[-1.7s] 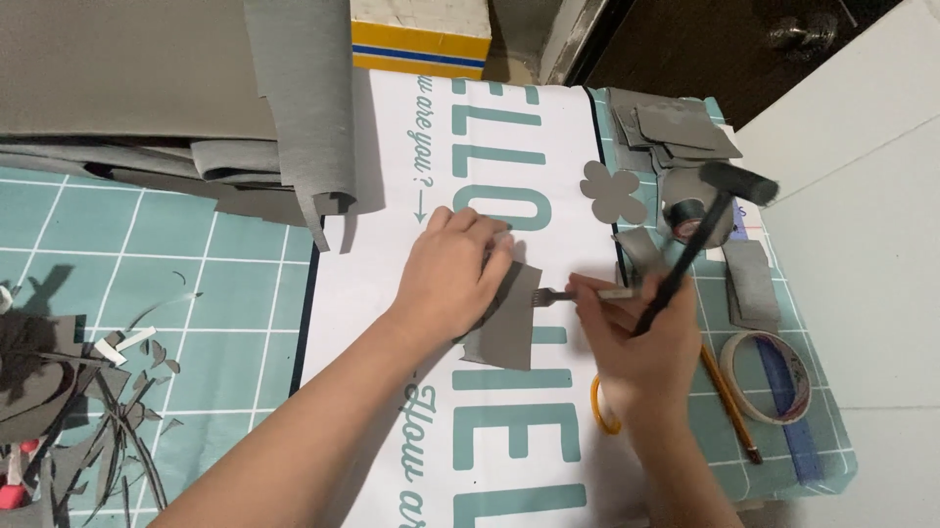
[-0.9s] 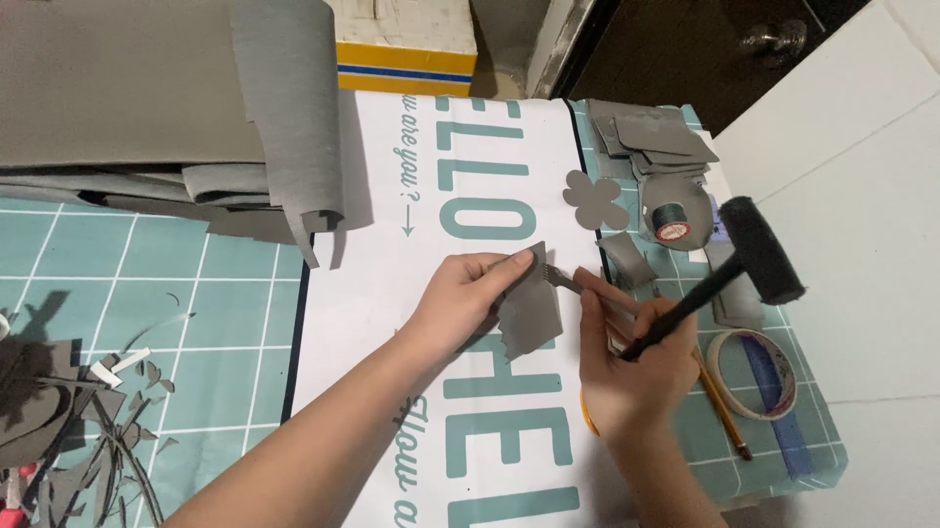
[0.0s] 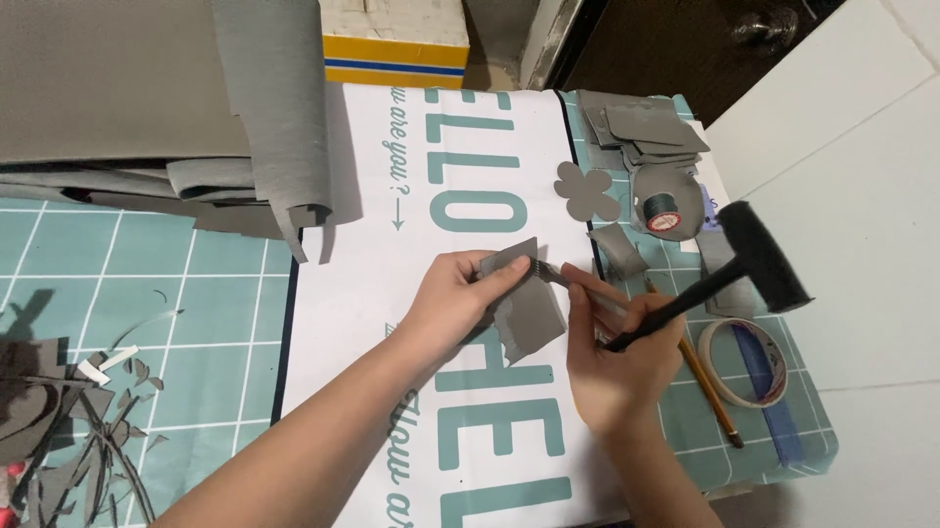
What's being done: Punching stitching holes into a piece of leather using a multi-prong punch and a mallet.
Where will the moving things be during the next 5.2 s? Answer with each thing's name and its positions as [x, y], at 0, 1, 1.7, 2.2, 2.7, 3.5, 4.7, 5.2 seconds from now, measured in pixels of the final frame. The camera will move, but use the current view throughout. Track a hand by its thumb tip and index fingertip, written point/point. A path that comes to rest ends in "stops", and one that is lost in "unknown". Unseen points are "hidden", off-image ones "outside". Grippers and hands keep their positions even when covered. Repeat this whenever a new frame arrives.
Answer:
small gray rectangular leather piece: [523, 301] [506, 317] stops
metal multi-prong punch: [590, 290] [593, 269] [572, 265] [567, 268] [567, 269] [565, 271] [577, 269] [567, 272]
black mallet: [693, 296] [681, 219] [660, 221] [644, 222] [647, 221] [651, 223] [668, 221] [651, 221]
left hand: [527, 263]/[509, 298] [500, 288]/[507, 263] [492, 289]/[491, 262] stops
right hand: [576, 292]/[623, 317] [594, 249]/[627, 247] [577, 257]/[616, 249] [570, 261]/[606, 259] [568, 264]/[606, 260] [562, 271]/[602, 264] [582, 261]/[625, 258] [569, 268]/[608, 261]

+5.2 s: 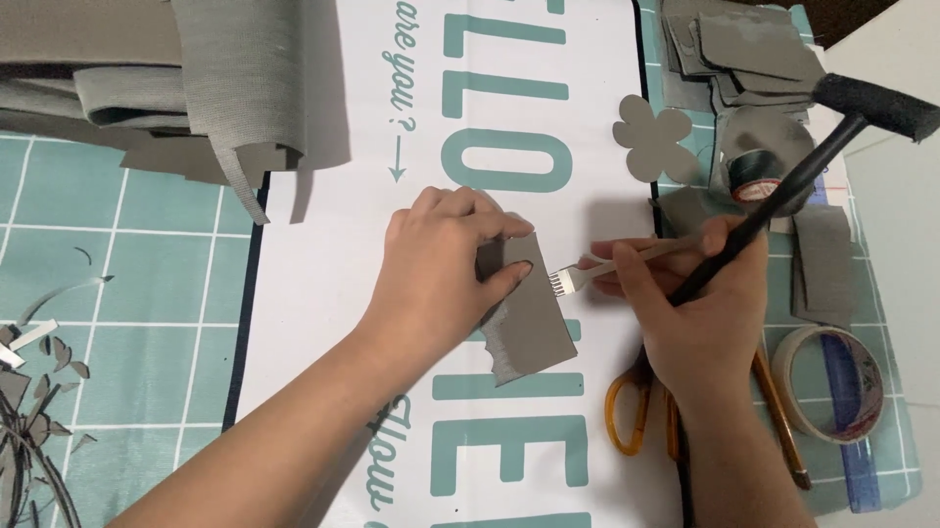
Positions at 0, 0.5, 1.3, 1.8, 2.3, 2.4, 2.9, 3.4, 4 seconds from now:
small gray rectangular leather piece: [523, 305] [524, 305] [524, 306] [522, 305] [523, 305] [523, 305] [524, 307] [535, 333] [557, 312]
metal multi-prong punch: [626, 261] [622, 261] [621, 261] [617, 259] [613, 270] [613, 273] [598, 273] [573, 278] [566, 262]
black mallet: [774, 201] [764, 199] [762, 185] [749, 178] [757, 192] [748, 200] [660, 176] [600, 180] [905, 307]
left hand: [522, 267]/[529, 233] [523, 269]/[528, 232] [523, 267]/[529, 233] [523, 268]/[527, 233] [523, 268]/[527, 234] [524, 268]/[528, 235] [524, 267]/[530, 234] [566, 296]/[585, 271] [585, 287]/[575, 291]
right hand: [629, 254]/[692, 254] [622, 253]/[683, 253] [606, 258]/[674, 250] [609, 251]/[670, 242] [600, 261]/[665, 260] [594, 269]/[661, 271] [575, 272]/[624, 258] [563, 276]/[607, 258] [743, 340]/[759, 331]

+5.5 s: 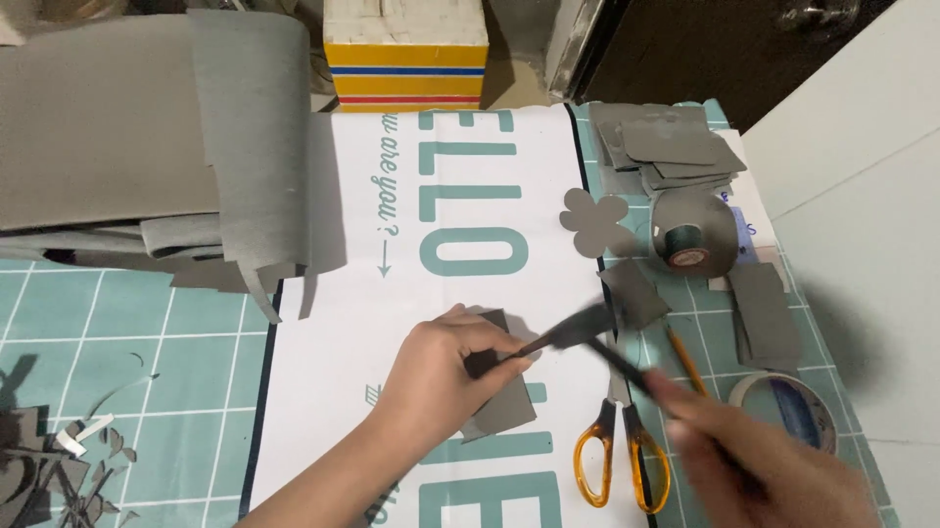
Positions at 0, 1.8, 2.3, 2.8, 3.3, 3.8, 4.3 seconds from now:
black mallet: [646, 384] [657, 364] [667, 364] [658, 336] [652, 344] [656, 336] [683, 338]
right hand: [699, 432]/[675, 382] [689, 382]/[675, 406] [715, 339]/[740, 420] [706, 324]/[750, 365] [702, 326]/[748, 375] [741, 353]/[724, 350] [743, 333]/[764, 350]

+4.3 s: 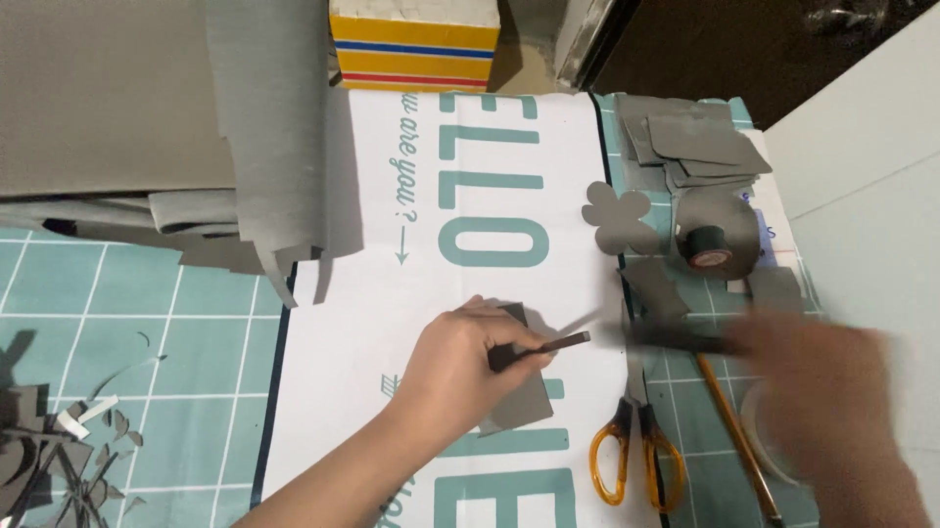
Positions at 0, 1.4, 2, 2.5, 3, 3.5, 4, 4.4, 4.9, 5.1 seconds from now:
black mallet: [702, 340] [677, 393] [675, 396] [670, 390] [667, 389] [722, 377] [698, 381] [680, 383] [652, 391] [659, 392]
right hand: [765, 338]/[786, 356] [736, 416]/[728, 432] [708, 458]/[716, 440] [715, 452]/[708, 408] [752, 445]/[732, 412] [725, 444]/[706, 424] unknown

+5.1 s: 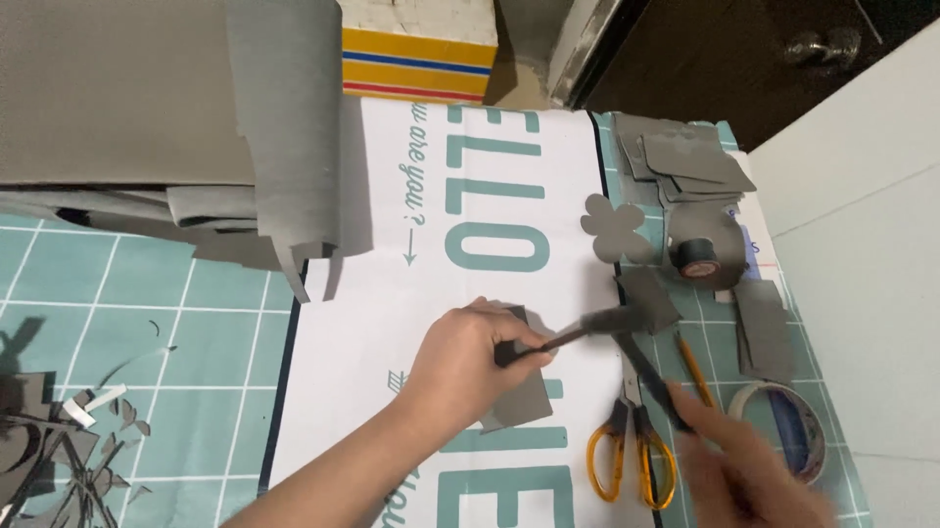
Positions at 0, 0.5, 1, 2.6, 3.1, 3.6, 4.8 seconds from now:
metal multi-prong punch: [548, 345] [549, 343] [549, 343] [552, 341] [552, 342] [547, 341] [637, 326]
black mallet: [656, 384] [700, 386] [696, 390] [830, 383] hidden hidden [753, 294]
left hand: [542, 359]/[543, 344] [545, 359]/[546, 350] [545, 355]/[547, 343] [548, 359]/[548, 347] [542, 358]/[542, 339] [544, 356]/[548, 344] [523, 384]/[527, 333]
right hand: [692, 430]/[681, 385] [672, 435]/[662, 394] [740, 450]/[729, 425] [834, 406]/[810, 403] unknown

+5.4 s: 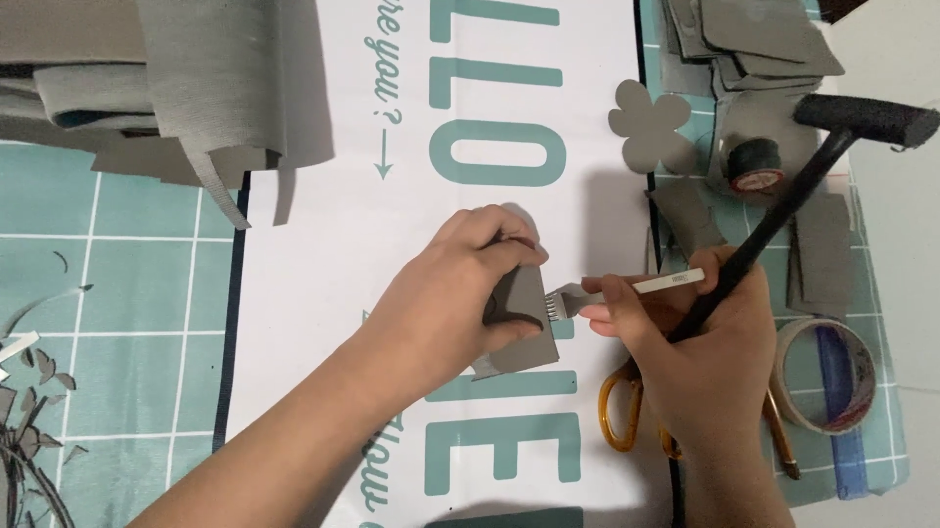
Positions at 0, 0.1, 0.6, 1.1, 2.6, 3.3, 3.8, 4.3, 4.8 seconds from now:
small gray rectangular leather piece: [515, 309] [515, 308] [513, 307] [514, 307] [513, 312] [511, 310] [515, 309] [518, 238] [525, 215]
metal multi-prong punch: [626, 290] [624, 288] [619, 288] [620, 290] [601, 295] [586, 292] [566, 302] [567, 205] [575, 189]
black mallet: [775, 217] [770, 214] [759, 213] [767, 223] [703, 210] [646, 216] [635, 278] [755, 92] [723, 143]
left hand: [528, 338]/[538, 260] [527, 338]/[537, 260] [529, 337]/[537, 261] [528, 336]/[537, 261] [536, 345]/[548, 258] [556, 314]/[590, 288] [575, 317]/[594, 302] [575, 239]/[572, 217] [574, 219]/[582, 197]
right hand: [610, 282]/[680, 279] [605, 281]/[675, 277] [605, 282]/[670, 274] [606, 284]/[675, 281] [573, 298]/[637, 287] [563, 306]/[616, 305] [549, 369]/[594, 350] [636, 232]/[685, 211] [768, 172]/[724, 147]

